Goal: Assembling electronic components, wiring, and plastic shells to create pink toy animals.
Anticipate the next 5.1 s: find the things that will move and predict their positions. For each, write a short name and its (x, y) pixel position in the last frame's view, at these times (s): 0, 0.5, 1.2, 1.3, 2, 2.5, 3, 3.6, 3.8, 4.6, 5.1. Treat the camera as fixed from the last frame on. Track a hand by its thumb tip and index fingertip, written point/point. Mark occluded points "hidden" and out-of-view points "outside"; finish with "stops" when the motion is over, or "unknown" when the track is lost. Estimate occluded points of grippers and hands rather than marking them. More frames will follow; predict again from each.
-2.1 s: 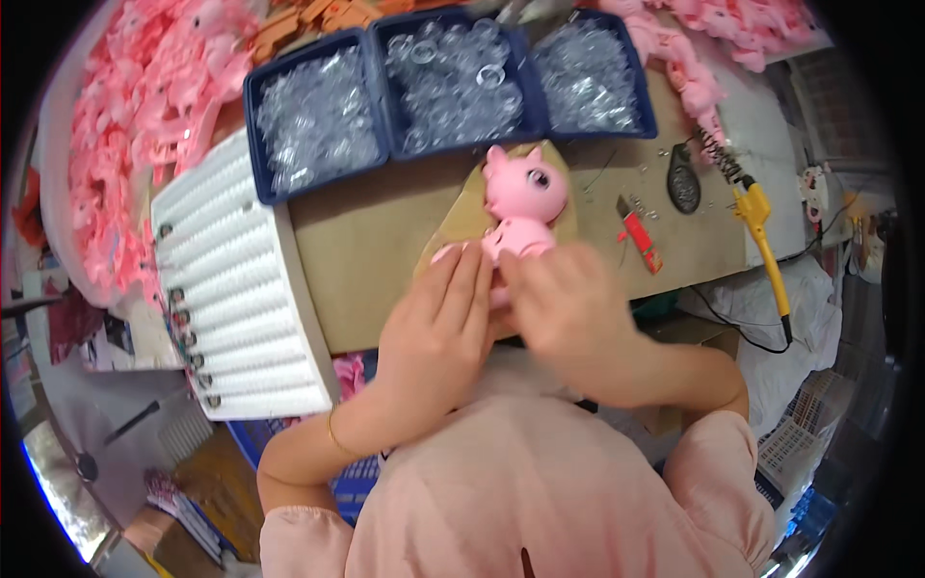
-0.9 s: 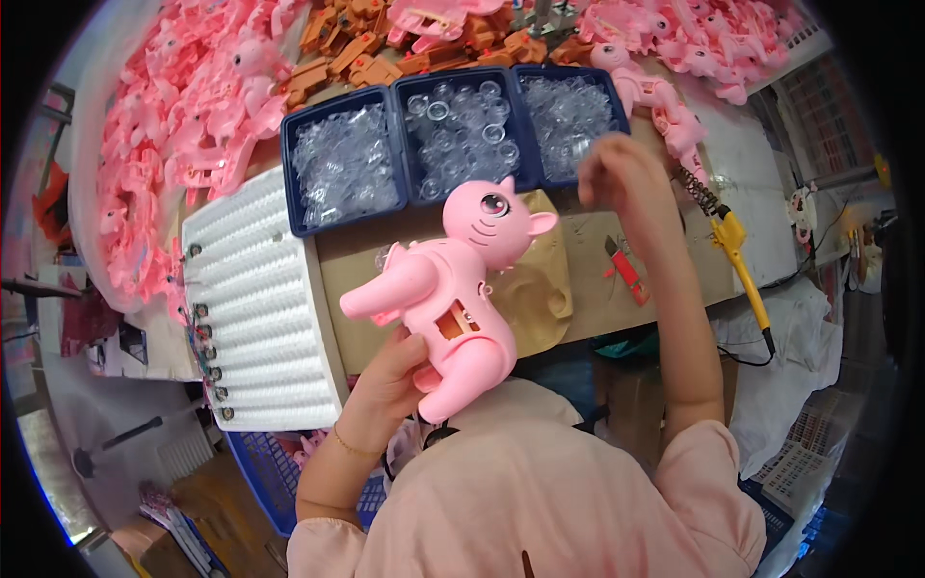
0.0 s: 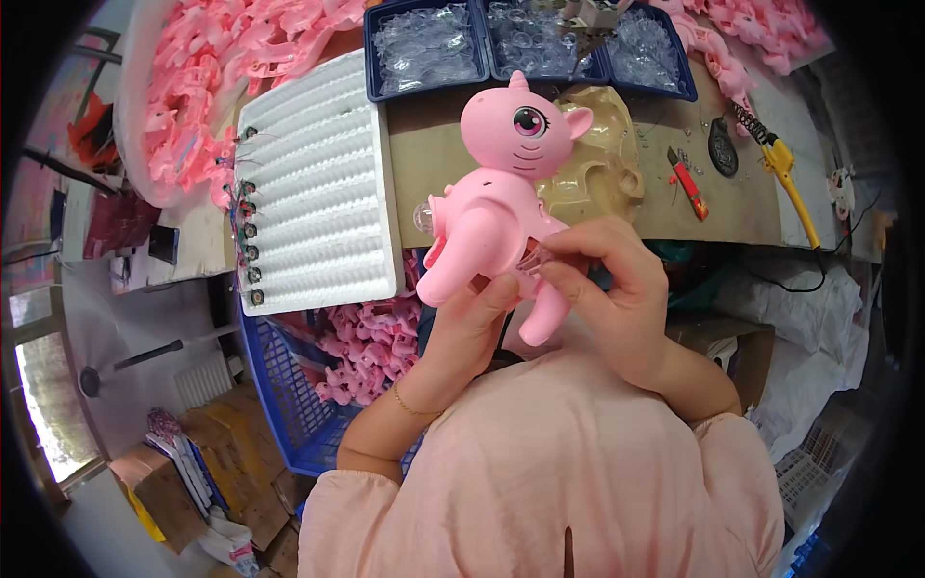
assembled pink unicorn toy: (499, 207) (511, 217) (562, 227) (558, 227) (407, 291) hidden hidden hidden hidden hidden hidden
pink toy half shell: hidden hidden hidden hidden hidden hidden hidden (596, 180) (584, 164) stops
orange gearbox module: hidden hidden hidden hidden hidden hidden hidden outside outside (526, 153) (557, 138)
left hand: (511, 275)/(518, 229) (537, 316)/(510, 223) (549, 250)/(529, 210) (539, 262)/(532, 220) (374, 276)/(427, 249) (324, 391)/(340, 371) (429, 0)/outside outside outside (497, 127)/(516, 147) (545, 112)/(547, 135)
right hand: (548, 274)/(552, 255) (540, 277)/(540, 176) (682, 148)/(605, 136) (683, 132)/(609, 138) (581, 268)/(547, 186) outside outside (626, 160)/(614, 134) (626, 172)/(636, 107) (582, 187)/(574, 147) (600, 173)/(608, 153)

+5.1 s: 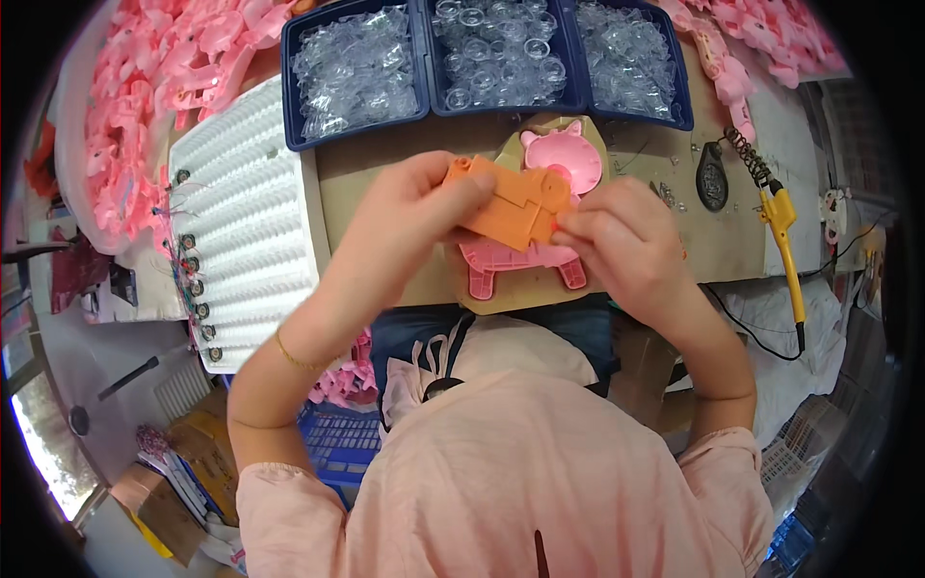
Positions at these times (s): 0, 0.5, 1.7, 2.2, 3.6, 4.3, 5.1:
orange gearbox module: (509, 204) (532, 207) (456, 219) (470, 235) (544, 265) (535, 255) (539, 247)
small metal contact: hidden hidden hidden hidden (569, 236) (558, 231) (594, 281)
left hand: (493, 178)/(498, 193) (539, 262)/(505, 193) (451, 235)/(462, 209) (463, 253)/(470, 223) (519, 255)/(565, 267) (511, 256)/(561, 255) (544, 307)/(536, 231)
right hand: (560, 242)/(572, 226) (563, 220)/(567, 207) (668, 222)/(668, 216) (673, 163)/(673, 159) (565, 243)/(577, 224) (580, 265)/(576, 231) (602, 277)/(592, 236)

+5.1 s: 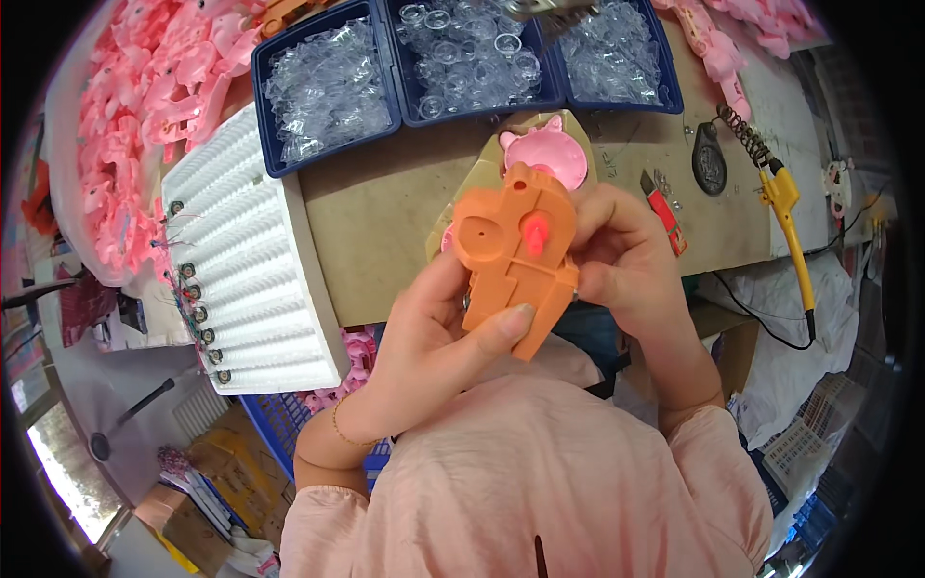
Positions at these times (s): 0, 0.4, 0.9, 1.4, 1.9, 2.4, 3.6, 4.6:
orange gearbox module: (517, 257) (513, 231) (573, 202) (548, 209) stops
small speaker with wires and circuit board: (175, 208) (175, 208) (175, 208) (189, 195) (161, 192) (130, 182) hidden (409, 244)
yellow soldering iron: (781, 194) (781, 194) (781, 194) (781, 194) (781, 194) (781, 194) (781, 194) (783, 295)
left hand: (523, 320)/(515, 239) (516, 290)/(490, 229) (362, 259)/(351, 230) (153, 209)/(157, 205) (113, 197)/(113, 189) (77, 198)/(78, 187) (404, 266)/(402, 248) (495, 284)/(502, 266)
right hand: (583, 287)/(571, 242) (556, 257)/(552, 186) (594, 189)/(596, 133) (558, 270)/(551, 247) (359, 360)/(313, 326) (344, 340)/(313, 307) (463, 287)/(432, 258) (799, 328)/(814, 295)

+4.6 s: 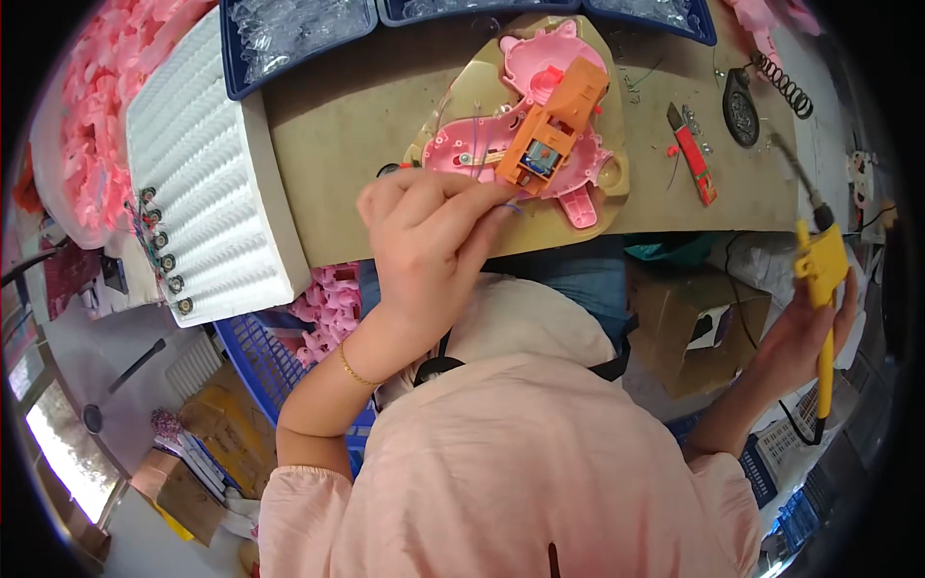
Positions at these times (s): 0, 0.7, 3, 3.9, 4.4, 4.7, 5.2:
small speaker with wires and circuit board: (390, 171) (472, 147) hidden (474, 129) (478, 121) stops
yellow soldering iron: (822, 264) (673, 314) (638, 303) (708, 263) (691, 263) (684, 267) (674, 277)
right hand: (832, 308)/(846, 274) (657, 377)/(712, 336) (647, 354)/(643, 283) (699, 386)/(748, 289) (682, 357)/(743, 278) (677, 361)/(740, 295) (665, 354)/(701, 295)

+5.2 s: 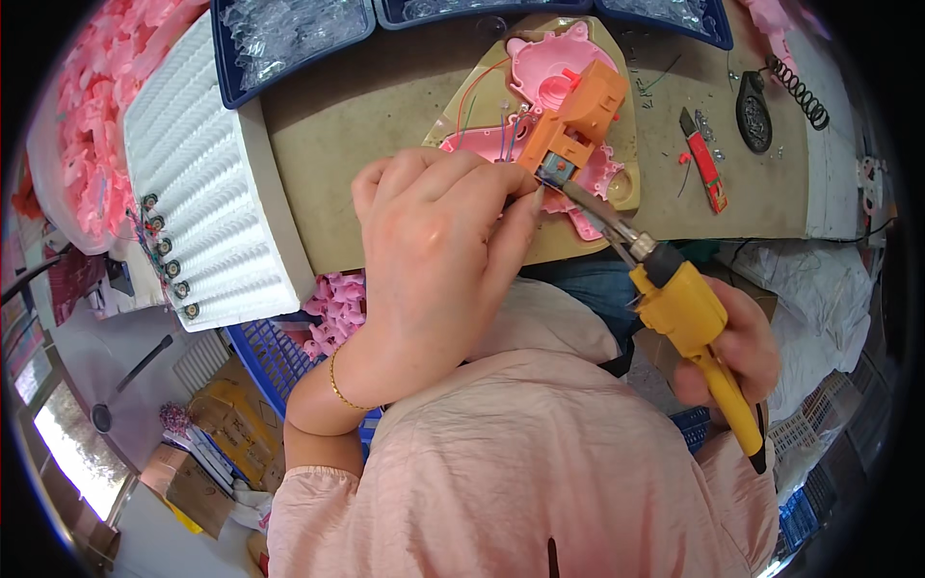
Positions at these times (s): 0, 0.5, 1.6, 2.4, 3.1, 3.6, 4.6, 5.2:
orange gearbox module: (574, 124) (574, 124) (574, 124) (574, 124) (574, 124) (574, 124) (514, 145) (540, 118)
small speaker with wires and circuit board: (484, 133) (450, 222) (470, 216) (501, 144) (505, 141) (508, 138) hidden hidden
yellow soldering iron: (679, 306) (731, 287) (740, 278) (673, 320) (670, 321) (696, 311) (761, 250) (743, 277)
left hand: (523, 203)/(518, 191) (417, 189)/(409, 167) (458, 130)/(447, 119) (529, 212)/(523, 196) unknown
right hand: (667, 371)/(706, 319) (724, 391)/(774, 311) (731, 366)/(776, 291) (657, 381)/(732, 337) (650, 385)/(671, 322) (676, 393)/(740, 337) (774, 308)/(799, 264) (746, 344)/(776, 281)

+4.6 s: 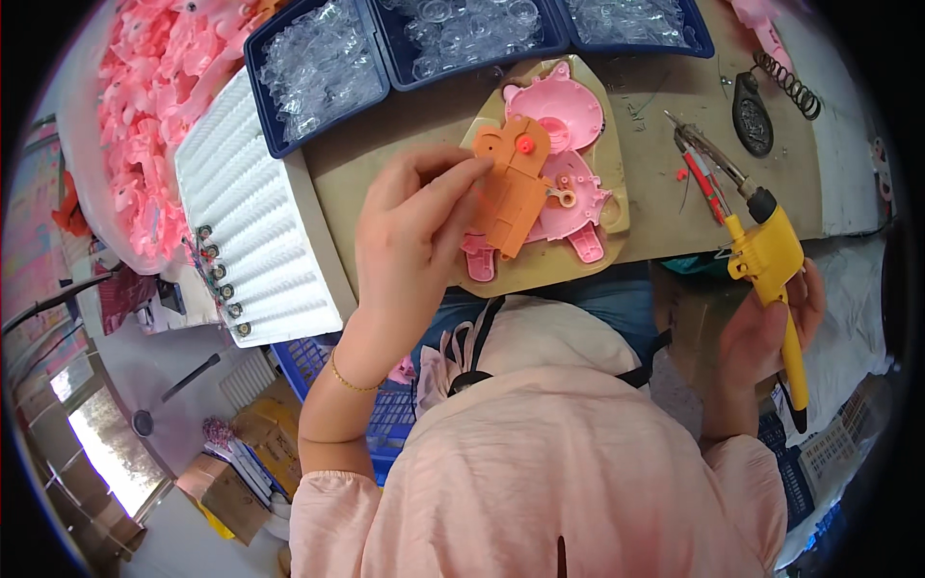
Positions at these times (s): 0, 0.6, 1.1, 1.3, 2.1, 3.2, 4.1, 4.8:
orange gearbox module: (510, 184) (531, 157) (531, 157) (531, 157) (531, 157) (531, 157) (588, 191) (514, 253)
yellow soldering iron: (767, 253) (748, 280) (696, 296) (691, 287) (664, 308) (829, 161) (814, 146) (814, 146)
left hand: (479, 198)/(488, 165) (548, 212)/(542, 204) (545, 214)/(536, 209) (547, 212)/(538, 207) (539, 210)/(530, 205) (484, 210)/(479, 190) (461, 212)/(458, 188) (467, 254)/(451, 230)
right hand: (778, 310)/(805, 262) (748, 348)/(780, 283) (679, 372)/(737, 308) (681, 366)/(723, 299) (641, 371)/(674, 334) (815, 185)/(818, 170) (643, 169)/(656, 156) (492, 237)/(481, 220)

